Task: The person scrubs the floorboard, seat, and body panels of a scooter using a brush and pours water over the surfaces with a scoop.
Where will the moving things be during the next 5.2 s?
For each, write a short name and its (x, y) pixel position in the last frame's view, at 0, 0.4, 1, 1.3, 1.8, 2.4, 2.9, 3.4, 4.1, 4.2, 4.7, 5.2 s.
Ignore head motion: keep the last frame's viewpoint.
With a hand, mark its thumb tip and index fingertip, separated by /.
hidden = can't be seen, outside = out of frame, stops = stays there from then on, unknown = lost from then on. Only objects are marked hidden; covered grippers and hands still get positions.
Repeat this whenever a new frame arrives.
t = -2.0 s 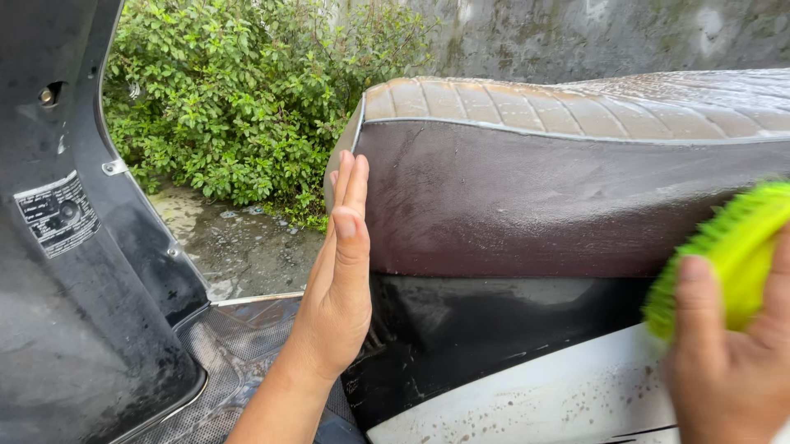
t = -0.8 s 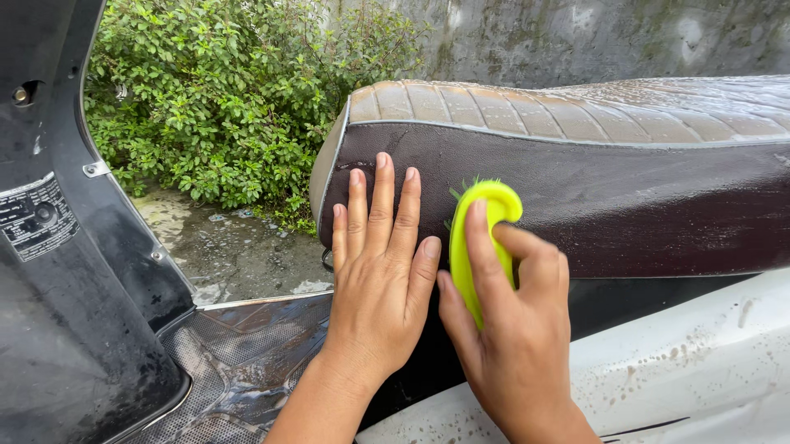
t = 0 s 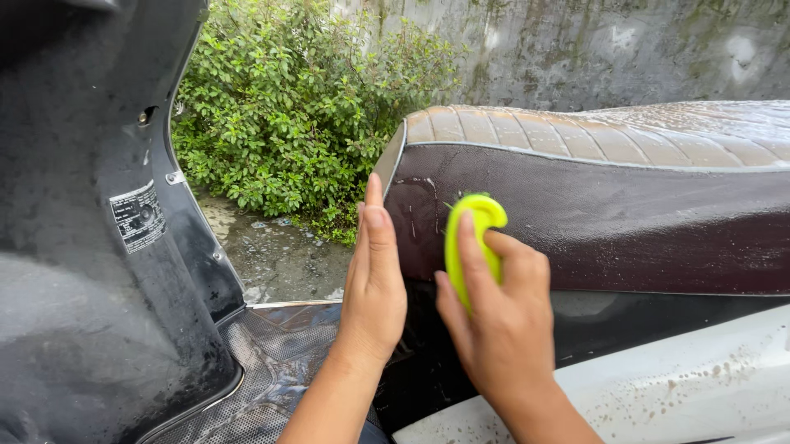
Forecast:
neon green scrub brush: (472, 247) (470, 270) (309, 419) (284, 392) (240, 410) (14, 329) outside outside (145, 414) (158, 420) (191, 440) (191, 440)
left hand: (371, 213)/(373, 178) (319, 198)/(363, 184) (245, 315)/(276, 309) (175, 387)/(209, 388) (156, 426)/(169, 406) outside outside outside outside outside outside unknown
right hand: (443, 283)/(464, 220) (457, 317)/(461, 267) outside/(305, 410) (278, 419)/(282, 382) outside/(239, 399) (44, 332)/(69, 272) outside outside (167, 439)/(125, 398) (174, 443)/(137, 408) outside unknown

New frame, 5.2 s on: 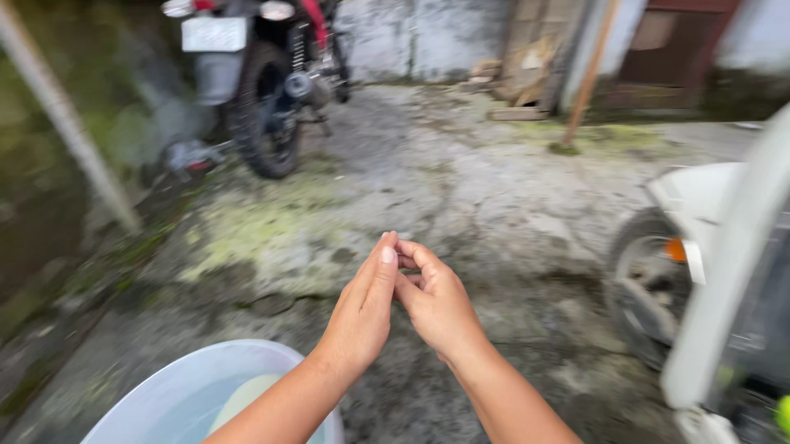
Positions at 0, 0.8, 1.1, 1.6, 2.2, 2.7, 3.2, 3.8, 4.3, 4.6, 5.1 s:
pale plastic water mug (scoop): (247, 398) (247, 398) outside outside (238, 430) (428, 327) (742, 370) outside outside outside outside
left hand: (384, 253)/(391, 237) (229, 440)/(221, 407) outside/(229, 418) (239, 435)/(219, 419) (184, 398)/(221, 346) (381, 290)/(416, 255) (682, 354)/(694, 307) outside outside outside outside
right hand: (391, 271)/(388, 244) outside/(225, 426) outside/(241, 426) outside/(256, 442) (292, 411)/(263, 379) (466, 329)/(444, 291) (736, 405)/(725, 362) outside outside outside outside

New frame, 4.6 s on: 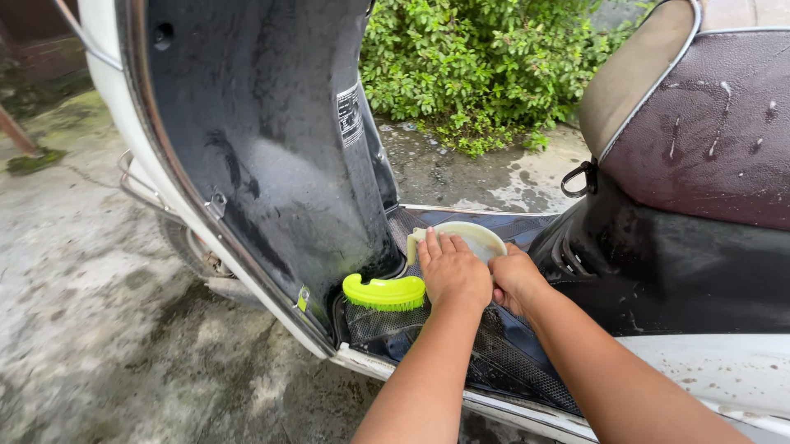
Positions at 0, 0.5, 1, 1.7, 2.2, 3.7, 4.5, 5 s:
neon green scrub brush: (384, 292) (384, 292) (384, 292) (384, 292) (384, 292) (258, 197) stops
pale plastic water mug (scoop): (469, 257) (387, 219) (404, 129) stops
left hand: (474, 255)/(448, 232) (476, 251)/(454, 227) (441, 226)/(428, 207) (276, 46)/(282, 51) (278, 164)/(280, 150) (201, 158)/(228, 94) (214, 161)/(275, 103) (217, 160)/(271, 103)
right hand: (491, 263)/(486, 253) (489, 258)/(486, 250) (477, 226)/(473, 222) (289, 27)/(265, 19) (300, 124)/(286, 125) (263, 227)/(273, 185) (259, 218)/(269, 176) (259, 219)/(271, 178)

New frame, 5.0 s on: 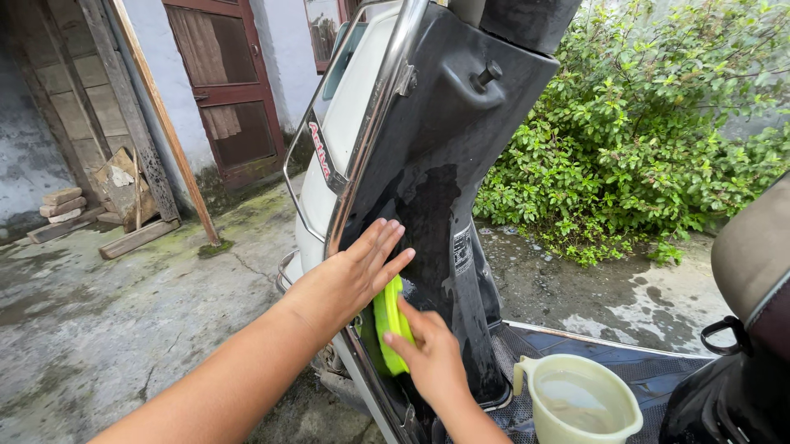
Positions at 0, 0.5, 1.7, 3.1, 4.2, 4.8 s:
neon green scrub brush: (391, 324) (389, 322) (365, 291) (435, 218) (432, 196) (424, 211)
left hand: (366, 293)/(414, 250) (359, 296)/(412, 254) (368, 227)/(440, 203) (338, 226)/(374, 184) (348, 230)/(400, 185) (344, 228)/(390, 185)
right hand: (387, 338)/(399, 300) (384, 331)/(395, 293) (363, 319)/(376, 273) (460, 239)/(423, 217) (456, 218)/(422, 198) (449, 238)/(416, 211)

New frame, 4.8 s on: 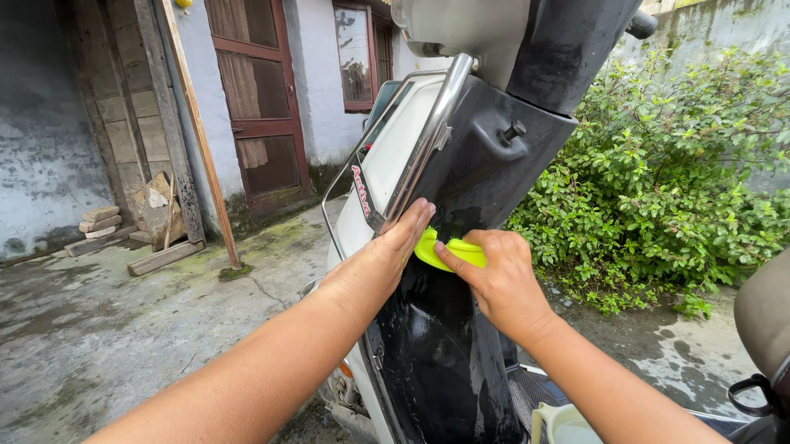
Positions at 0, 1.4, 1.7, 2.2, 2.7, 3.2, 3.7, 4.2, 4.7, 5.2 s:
neon green scrub brush: (451, 253) (451, 227) (466, 218) (458, 251) (453, 326) (430, 308) (432, 268) (437, 313) (400, 253) (418, 231)
left hand: (376, 263)/(419, 226) (341, 251)/(406, 223) (348, 250)/(407, 224) (372, 274)/(411, 230) (367, 308)/(397, 264) (376, 304)/(412, 259) (374, 306)/(415, 261) (385, 325)/(420, 271) (419, 160)/(406, 87) (413, 166)/(410, 97)
right hand: (471, 277)/(442, 251) (484, 257)/(446, 228) (497, 245)/(459, 219) (484, 273)/(448, 249) (478, 348)/(445, 324) (450, 331)/(419, 304) (452, 295)/(426, 263) (442, 345)/(430, 300) (387, 281)/(434, 222) (403, 260)/(447, 198)

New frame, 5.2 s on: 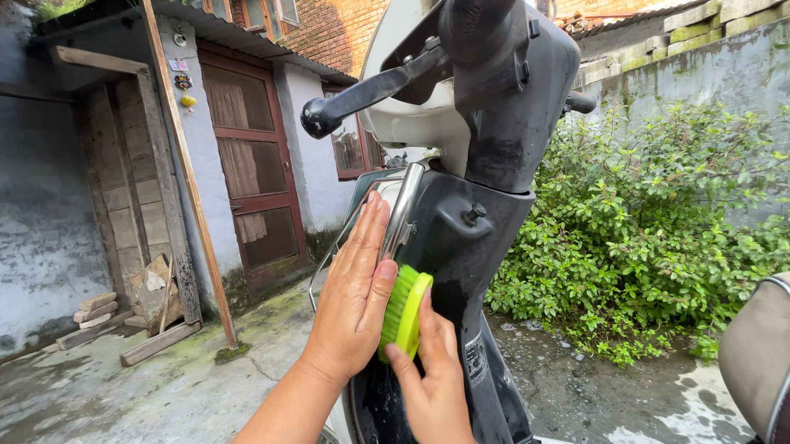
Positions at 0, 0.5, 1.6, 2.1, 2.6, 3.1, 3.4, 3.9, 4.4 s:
neon green scrub brush: (404, 313) (412, 292) (426, 271) (428, 270) (418, 293) (410, 309) (428, 265) (429, 265) (425, 280)
left hand: (389, 261)/(382, 203) (392, 262)/(378, 204) (426, 248)/(433, 199) (410, 242)/(399, 196) (408, 241)/(403, 202) (409, 241)/(406, 198) (427, 246)/(403, 200) (414, 240)/(406, 192) (412, 238)/(400, 183)
right hand: (393, 341)/(427, 280) (395, 327)/(432, 268) (403, 306)/(446, 256) (409, 305)/(445, 256) (401, 327)/(437, 276) (391, 340)/(429, 283) (407, 307)/(444, 256) (409, 305)/(448, 254) (403, 317)/(440, 261)

